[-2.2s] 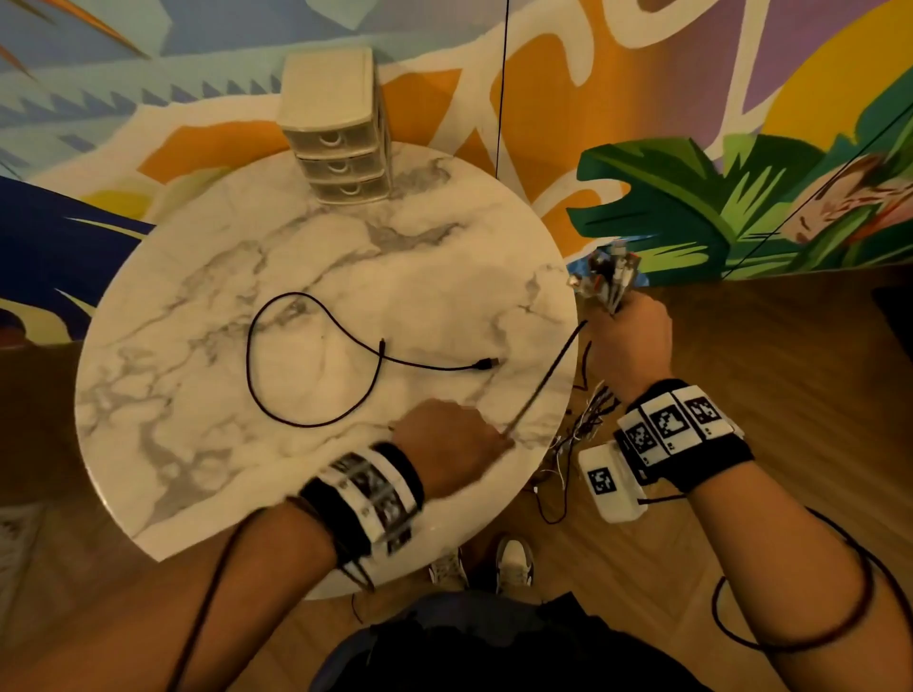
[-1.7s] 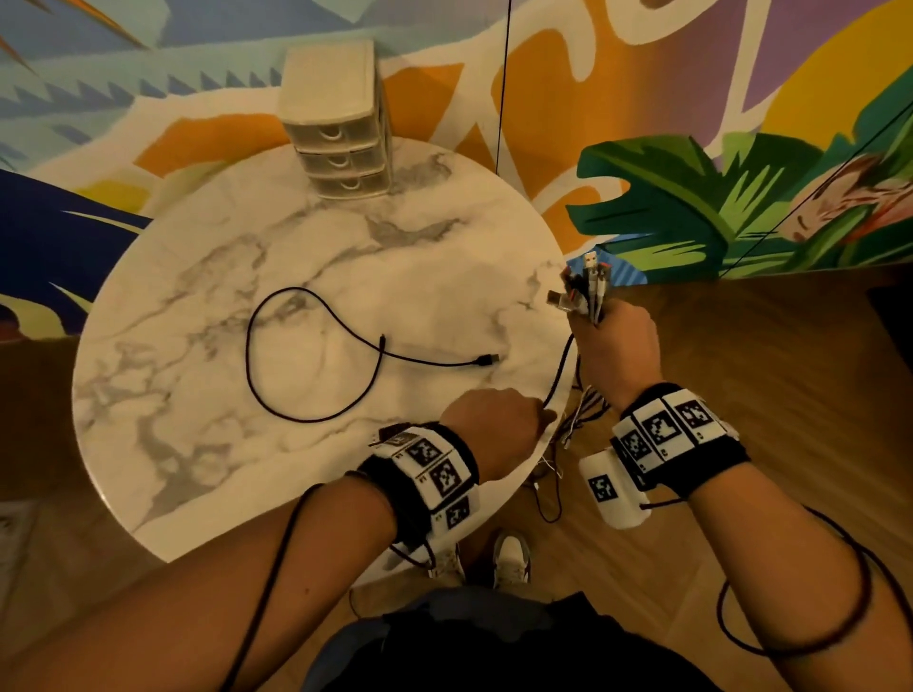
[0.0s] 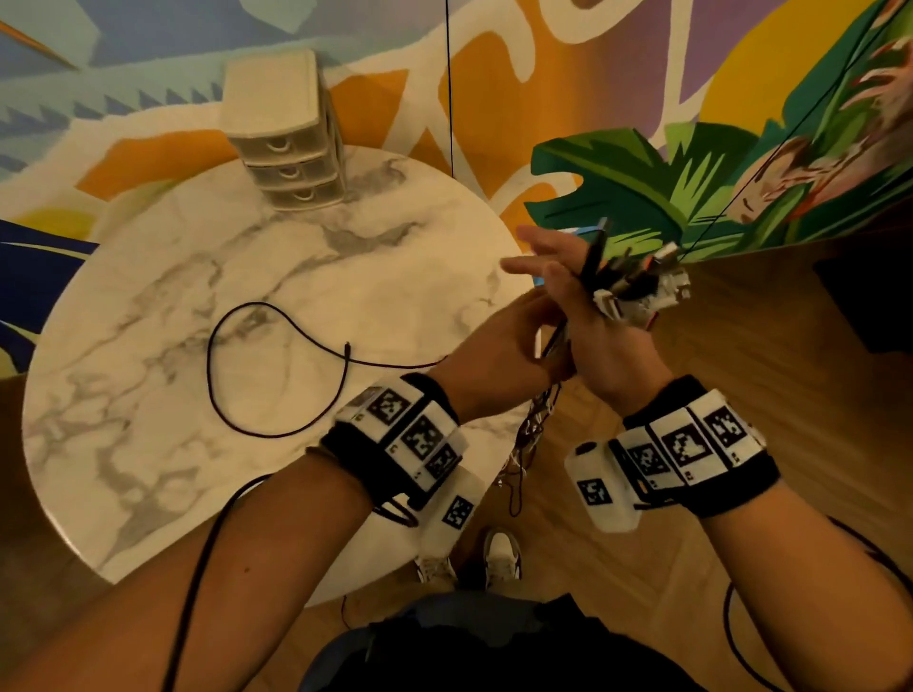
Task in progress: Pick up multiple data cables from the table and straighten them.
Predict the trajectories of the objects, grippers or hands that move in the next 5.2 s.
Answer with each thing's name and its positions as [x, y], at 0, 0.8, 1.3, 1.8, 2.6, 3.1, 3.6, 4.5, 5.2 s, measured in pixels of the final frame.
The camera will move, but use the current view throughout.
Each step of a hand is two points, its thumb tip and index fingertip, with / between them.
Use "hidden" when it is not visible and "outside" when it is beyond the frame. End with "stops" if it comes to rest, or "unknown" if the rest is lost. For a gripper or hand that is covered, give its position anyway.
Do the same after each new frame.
bundle of black and white data cables: [585, 317] [573, 270] [604, 333] [665, 248] [659, 198] [705, 260] [663, 278] [650, 344] [607, 371]
left hand: [572, 350]/[582, 308] [638, 223]/[587, 260] [615, 337]/[587, 351] [710, 230]/[682, 254] [755, 165]/[741, 182] [735, 275]/[728, 273] [658, 255]/[640, 278] [650, 383]/[667, 350] [661, 341]/[642, 319]
right hand: [550, 262]/[513, 253] [593, 417]/[603, 446] [613, 364]/[622, 363] [600, 384]/[622, 404] [632, 446]/[642, 469] [698, 337]/[684, 299] [661, 343]/[669, 375] [614, 310]/[576, 337] unknown

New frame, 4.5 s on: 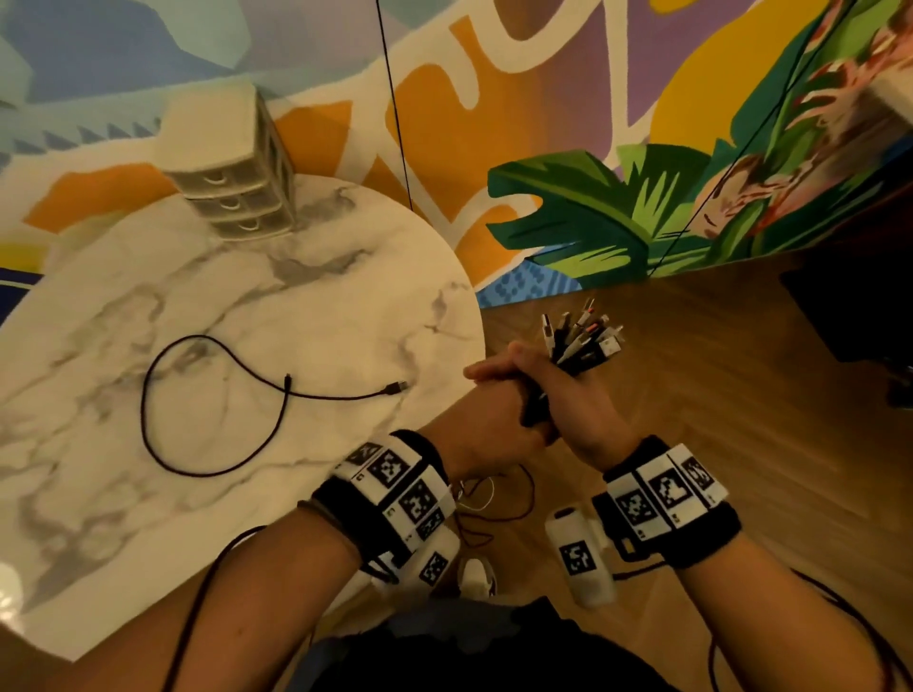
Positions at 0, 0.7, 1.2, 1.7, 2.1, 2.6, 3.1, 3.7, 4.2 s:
bundle of black and white data cables: [556, 378] [510, 408] [507, 402] [495, 430] [482, 424] [470, 419] [492, 418] [575, 365] [537, 381]
black USB cable: [225, 397] [225, 397] [225, 397] [221, 395] [239, 405] [236, 407] [237, 414] [315, 331] [409, 405]
left hand: [558, 417]/[578, 382] [558, 377]/[543, 354] [412, 348]/[404, 340] [421, 410]/[415, 412] [437, 408]/[437, 413] [446, 379]/[453, 372] [450, 397]/[468, 374] [279, 320]/[271, 354] [430, 394]/[417, 406]

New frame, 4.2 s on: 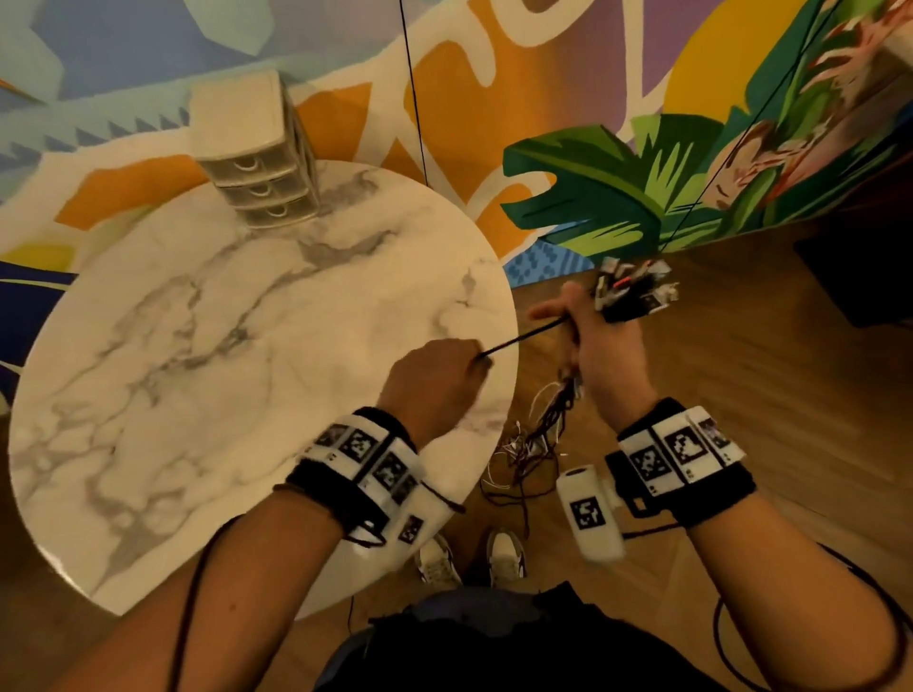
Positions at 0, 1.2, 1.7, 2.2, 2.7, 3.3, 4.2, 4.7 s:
bundle of black and white data cables: [596, 335] [720, 374] [719, 307] [630, 226] [627, 307] [693, 225] [595, 148] [628, 232]
black USB cable: [492, 352] [618, 412] hidden hidden hidden hidden hidden hidden
left hand: [487, 356]/[472, 369] [565, 428]/[556, 412] [700, 346]/[708, 343] [679, 183]/[653, 217] [639, 298]/[608, 309] [737, 203]/[726, 198] outside [640, 237]/[639, 213]
right hand: [571, 286]/[536, 314] [717, 296]/[673, 345] [702, 250]/[648, 286] [583, 404]/[597, 418] [611, 352]/[621, 367] [619, 339]/[647, 357] [641, 349]/[638, 361] [628, 348]/[618, 320]

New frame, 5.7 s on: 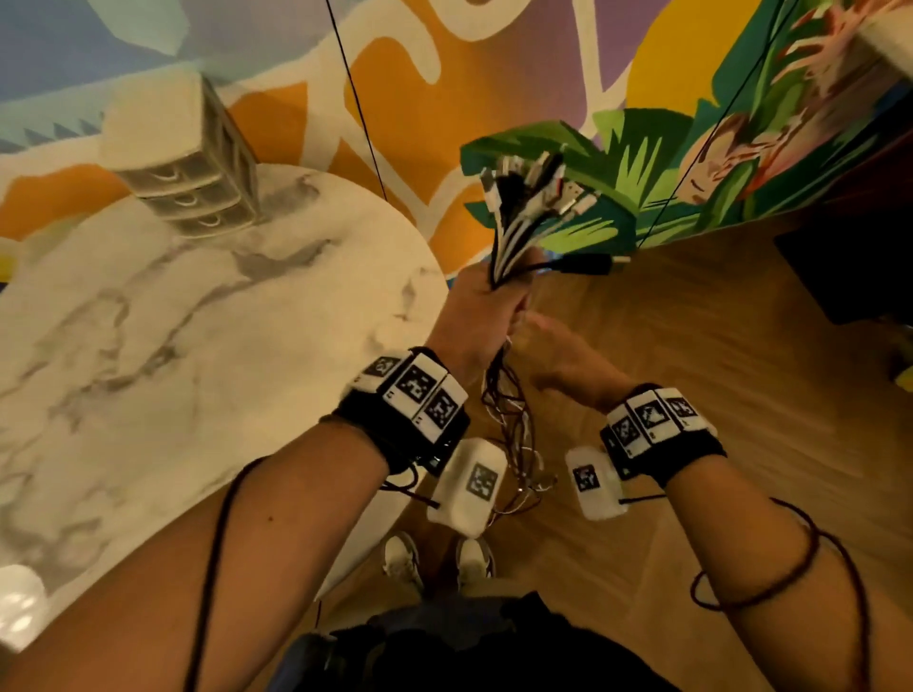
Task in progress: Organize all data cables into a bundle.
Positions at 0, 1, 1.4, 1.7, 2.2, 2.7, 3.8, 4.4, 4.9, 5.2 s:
bundle of black and white data cables: [508, 278] [281, 287] [236, 301] [241, 320] [307, 397] [291, 353] [245, 261] [222, 295] [299, 361] [281, 313]
left hand: [536, 259]/[528, 297] [335, 259]/[308, 279] [302, 290]/[283, 277] [309, 313]/[277, 304] [303, 336]/[304, 297] [339, 343]/[332, 315] [205, 179]/[209, 235] [101, 178]/[109, 241] [272, 436]/[274, 431] [259, 351]/[268, 348]
right hand: [522, 382]/[505, 327] [164, 108]/[201, 173] [140, 150]/[148, 172] [80, 185]/[167, 249] [108, 285]/[193, 307] [151, 239]/[185, 299] [269, 327]/[321, 289] [316, 307]/[329, 360] [335, 310]/[351, 355] [316, 285]/[351, 339]

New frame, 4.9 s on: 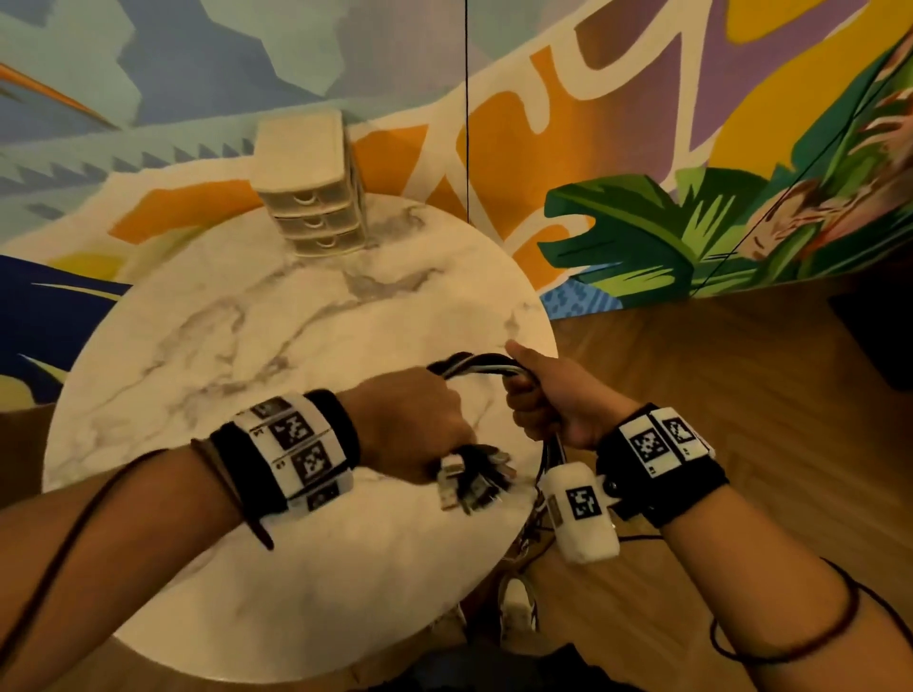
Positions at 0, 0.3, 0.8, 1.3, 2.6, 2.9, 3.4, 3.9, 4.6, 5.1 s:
bundle of black and white data cables: [478, 385] [471, 339] [495, 398] [500, 357] [496, 313] [483, 304] [423, 322] [445, 366] [437, 327] [417, 309]
left hand: [458, 455]/[450, 450] [443, 372]/[444, 370] [458, 379]/[493, 349] [472, 346]/[474, 323] [514, 292]/[515, 306] [511, 280]/[528, 313] [416, 260]/[425, 305] [464, 335]/[416, 384] [448, 246]/[441, 295] [373, 217]/[396, 260]
right hand: [505, 339]/[528, 385] [514, 316]/[542, 370] [488, 377]/[525, 411] [515, 380]/[534, 399] [509, 327]/[502, 363] [476, 339]/[518, 345] [449, 397]/[483, 411] [509, 424]/[525, 433] [483, 437]/[503, 369] [458, 389]/[462, 362]

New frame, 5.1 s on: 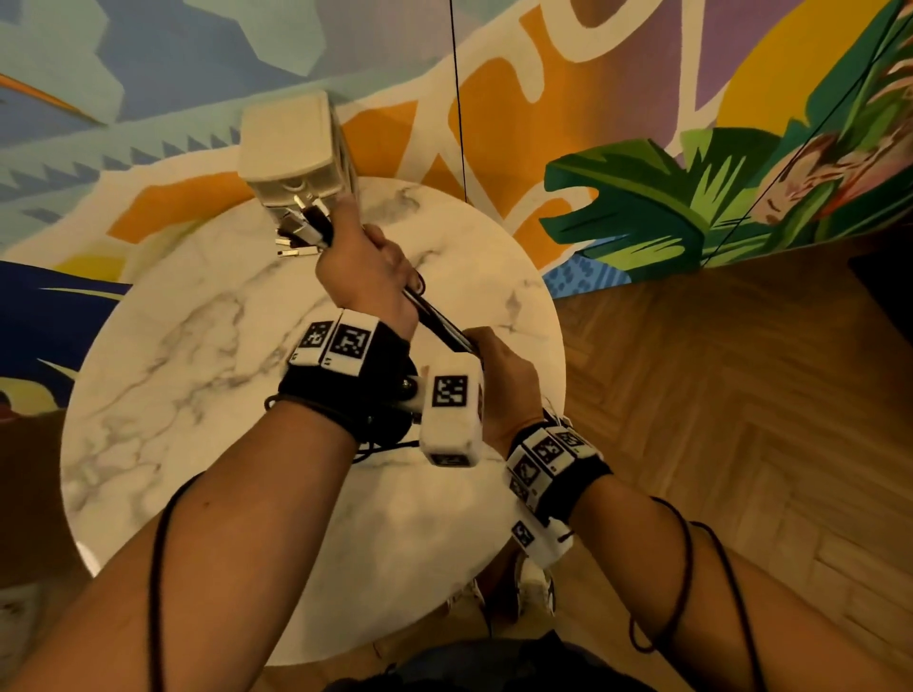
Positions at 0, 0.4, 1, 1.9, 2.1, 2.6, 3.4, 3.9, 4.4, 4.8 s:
bundle of black and white data cables: [407, 290] [402, 274] [393, 260] [444, 348] [415, 308] [411, 292] [412, 274] [427, 294] [447, 298] [438, 254]
left hand: [354, 196]/[379, 239] [346, 177]/[376, 223] [338, 161]/[368, 225] [439, 387]/[446, 374] [402, 366]/[400, 352] [454, 282]/[443, 330] [425, 239]/[459, 219] [434, 279]/[479, 301] [465, 331]/[456, 344] [463, 263]/[466, 269]

